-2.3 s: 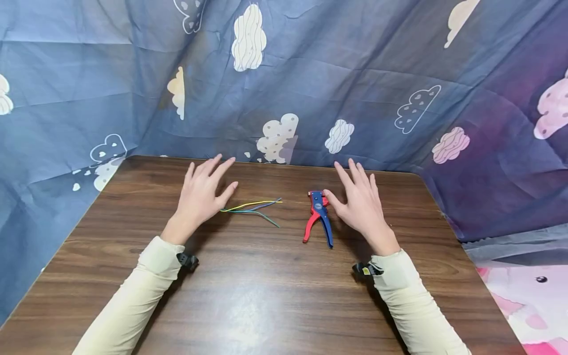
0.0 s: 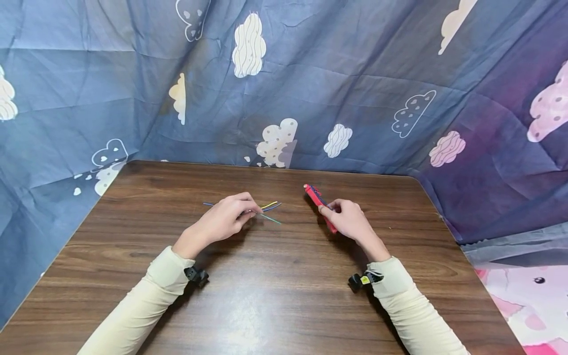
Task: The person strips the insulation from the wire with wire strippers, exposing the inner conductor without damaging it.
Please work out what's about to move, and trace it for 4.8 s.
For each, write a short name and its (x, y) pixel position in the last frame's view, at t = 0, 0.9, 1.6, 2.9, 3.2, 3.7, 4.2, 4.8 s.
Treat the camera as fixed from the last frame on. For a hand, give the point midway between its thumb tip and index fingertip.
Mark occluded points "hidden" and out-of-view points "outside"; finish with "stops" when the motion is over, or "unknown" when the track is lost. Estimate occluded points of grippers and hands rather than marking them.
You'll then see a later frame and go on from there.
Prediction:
red and blue wire stripper: (320, 204) (318, 189) (312, 207) (313, 212) (310, 216) stops
green wire: (259, 214) (261, 198) (262, 192) (271, 193) (273, 195) (275, 197) stops
left hand: (267, 215) (268, 199) (270, 193) (273, 195) (275, 195) (277, 198) stops
right hand: (331, 209) (328, 188) (309, 213) (318, 208) (316, 214) stops

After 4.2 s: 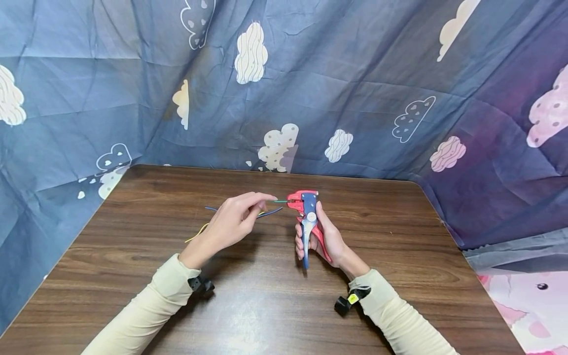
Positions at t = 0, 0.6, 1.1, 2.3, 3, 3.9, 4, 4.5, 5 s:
green wire: (275, 201) (276, 203) (275, 203) (280, 200) (279, 202) (270, 234) (270, 235) (244, 248) (244, 248)
yellow wire: (201, 229) (201, 229) (201, 229) (201, 229) (201, 229) (201, 229) (201, 229) (201, 229) (246, 219)
left hand: (279, 202) (280, 203) (279, 203) (279, 202) (278, 203) (278, 234) (278, 234) (272, 224) (262, 220)

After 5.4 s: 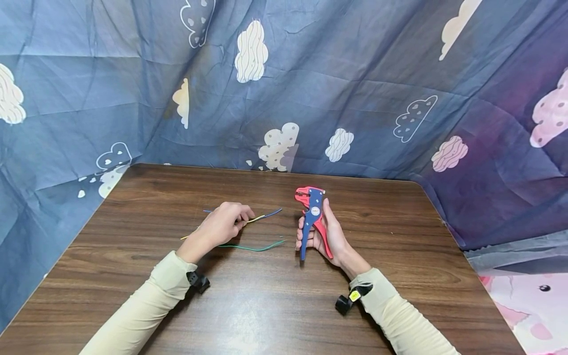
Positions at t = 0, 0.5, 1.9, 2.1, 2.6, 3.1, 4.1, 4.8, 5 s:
red and blue wire stripper: (315, 215) (315, 216) (314, 217) (312, 218) (309, 222) (306, 224) stops
yellow wire: (248, 222) (246, 215) (242, 206) (244, 206) (243, 208) (244, 209) (248, 211) stops
left hand: (259, 221) (256, 214) (269, 203) (271, 203) (273, 205) (273, 206) (277, 207) stops
right hand: (323, 212) (322, 212) (320, 215) (319, 216) (315, 220) (313, 223) stops

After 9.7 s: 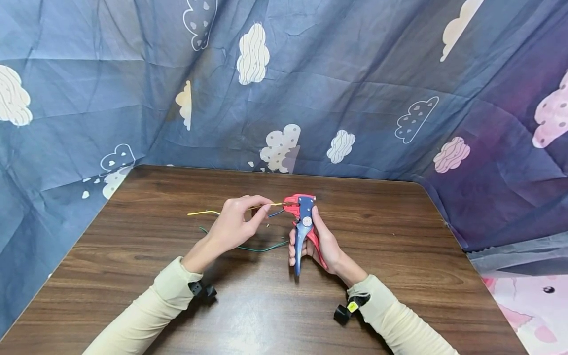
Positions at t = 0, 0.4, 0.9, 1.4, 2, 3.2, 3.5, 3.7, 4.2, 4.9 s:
yellow wire: (249, 209) (248, 214) (248, 225) (251, 233) stops
blue wire: (270, 215) (270, 215) (270, 215) (270, 215) (252, 222) (255, 225) (255, 226) (255, 223) (255, 214) (262, 205)
left hand: (280, 208) (278, 214) (274, 226) (271, 225) (267, 223) (265, 225) (265, 224) (264, 222) (264, 217) (267, 207)

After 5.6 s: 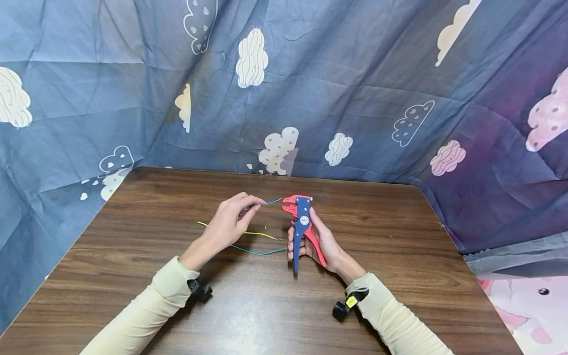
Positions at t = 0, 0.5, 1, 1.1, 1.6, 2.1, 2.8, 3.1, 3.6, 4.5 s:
blue wire: (264, 204) (266, 206) (269, 209) stops
left hand: (271, 205) (274, 209) (277, 210) stops

